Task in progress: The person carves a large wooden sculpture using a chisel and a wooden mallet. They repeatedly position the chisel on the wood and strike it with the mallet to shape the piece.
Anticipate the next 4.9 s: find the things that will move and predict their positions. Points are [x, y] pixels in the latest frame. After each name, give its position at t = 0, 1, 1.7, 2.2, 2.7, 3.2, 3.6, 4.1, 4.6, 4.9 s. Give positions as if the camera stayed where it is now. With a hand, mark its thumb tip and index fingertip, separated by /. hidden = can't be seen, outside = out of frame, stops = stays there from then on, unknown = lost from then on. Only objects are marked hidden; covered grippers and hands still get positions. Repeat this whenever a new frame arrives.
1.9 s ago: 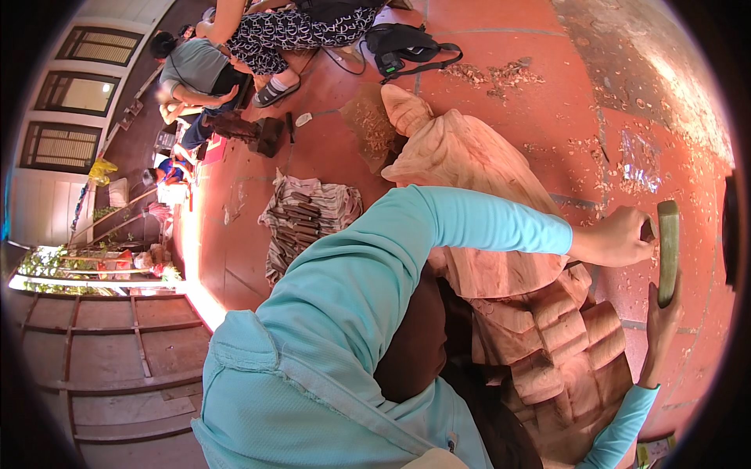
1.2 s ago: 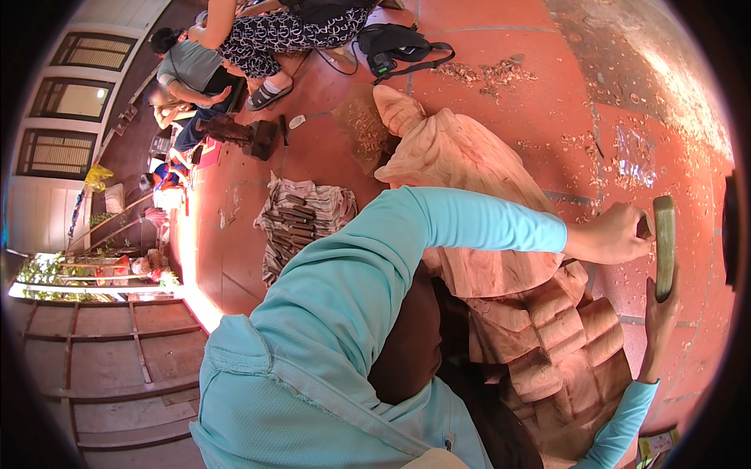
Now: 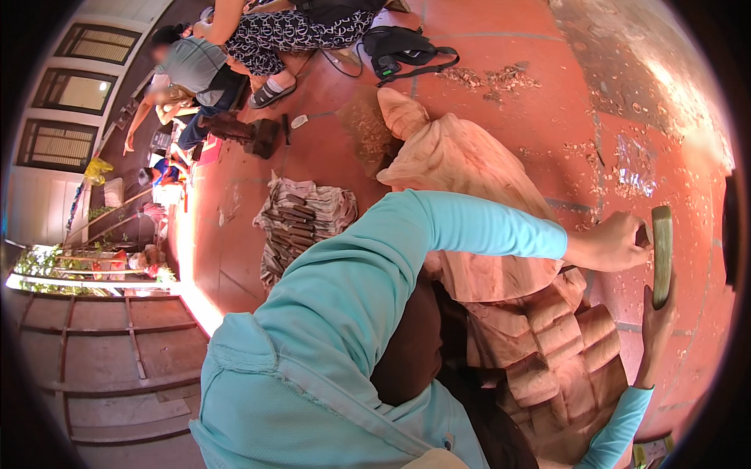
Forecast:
wooden-handled chisel: [641, 238] [605, 247] [614, 258] [618, 258] [612, 257] [612, 253] [606, 258] [605, 255] [595, 245] [611, 243]
greenish wooden mallet: [662, 261] [663, 282] [676, 325] [674, 302] [679, 317] [679, 324] [664, 289] [687, 327] [682, 319] [682, 317]
left hand: [642, 253]/[634, 248] [642, 236]/[622, 237] [645, 253]/[634, 258] [645, 256]/[626, 258] [645, 254]/[626, 255] [642, 253]/[628, 255] [641, 248]/[624, 247] [639, 249]/[622, 250] [635, 213]/[618, 220] [646, 225]/[628, 228]
right hand: [654, 289]/[672, 262] [654, 290]/[674, 266] [687, 291]/[702, 285] [666, 298]/[690, 266] [673, 290]/[703, 271] [672, 297]/[699, 268] [676, 305]/[702, 273] [680, 308]/[705, 277] [673, 297]/[704, 280] [672, 294]/[703, 277]

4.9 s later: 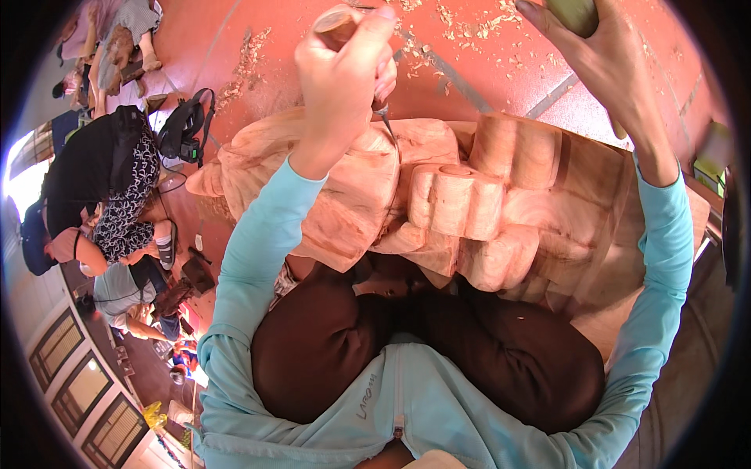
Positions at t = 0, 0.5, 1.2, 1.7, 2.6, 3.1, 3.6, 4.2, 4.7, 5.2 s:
wooden-handled chisel: [366, 80] [385, 77] [385, 79] [367, 81] [357, 100] [378, 107] [367, 113] [364, 121] [328, 139] [364, 132]
greenish wooden mallet: [575, 15] [514, 12] [561, 19] [592, 19] [569, 20] [606, 30] [516, 21] [491, 19] [576, 24] [621, 22]
left hand: [379, 11]/[360, 44] [419, 24]/[401, 45] [426, 28]/[400, 49] [392, 17]/[370, 47] [366, 23]/[341, 65] [413, 42]/[388, 77] [396, 49]/[372, 87] [393, 63]/[370, 100] [325, 78]/[326, 119] [410, 89]/[384, 125]
right hand: [524, 12]/outside [541, 24]/outside [543, 26]/outside outside [537, 16]/outside [554, 16]/outside [542, 31]/outside [556, 38]/outside [532, 28]/outside [543, 25]/outside

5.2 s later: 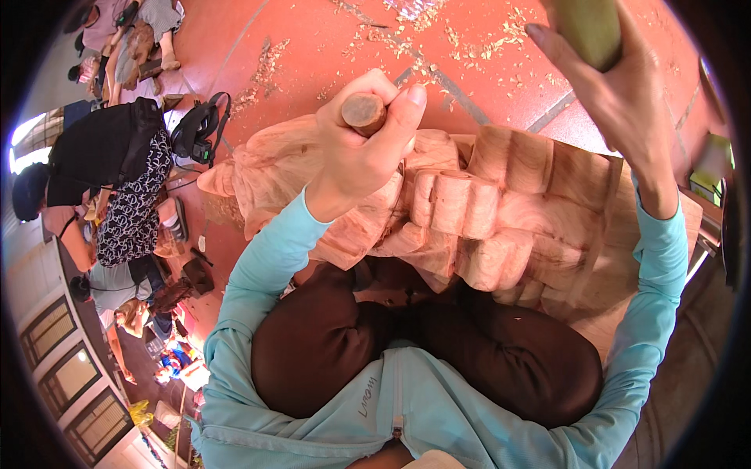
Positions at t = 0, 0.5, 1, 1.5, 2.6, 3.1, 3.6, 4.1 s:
wooden-handled chisel: [375, 129] [365, 123] [377, 123] [373, 108] hidden hidden hidden hidden
greenish wooden mallet: [590, 30] [484, 61] [457, 57] [579, 18] [478, 40] [480, 7] [483, 2] outside
left hand: [416, 94]/[393, 125] [402, 93]/[389, 117] [414, 92]/[408, 114] [401, 54]/[383, 80] [453, 202]/[427, 179] [448, 212]/[434, 167] [442, 210]/[438, 143] [445, 212]/[425, 158]
right hand: [525, 41]/outside [507, 81]/outside [527, 81]/[484, 9] [521, 27]/outside [521, 56]/[497, 19] [519, 37]/outside [519, 34]/outside [518, 33]/outside

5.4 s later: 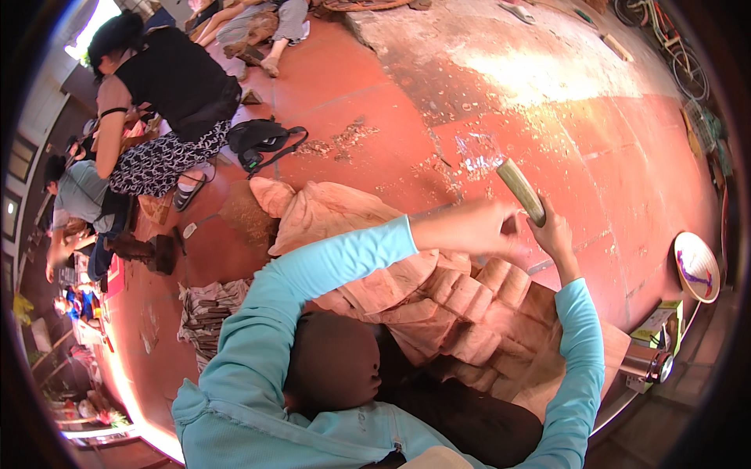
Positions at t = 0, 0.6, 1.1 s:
wooden-handled chisel: [507, 226] [478, 203] [485, 212]
greenish wooden mallet: [523, 195] [528, 190] [550, 198]
left hand: [523, 252]/[505, 234] [483, 149]/[484, 159] [514, 172]/[519, 176]
right hand: [529, 219]/[538, 193] [531, 214]/[542, 192] [546, 208]/[556, 182]

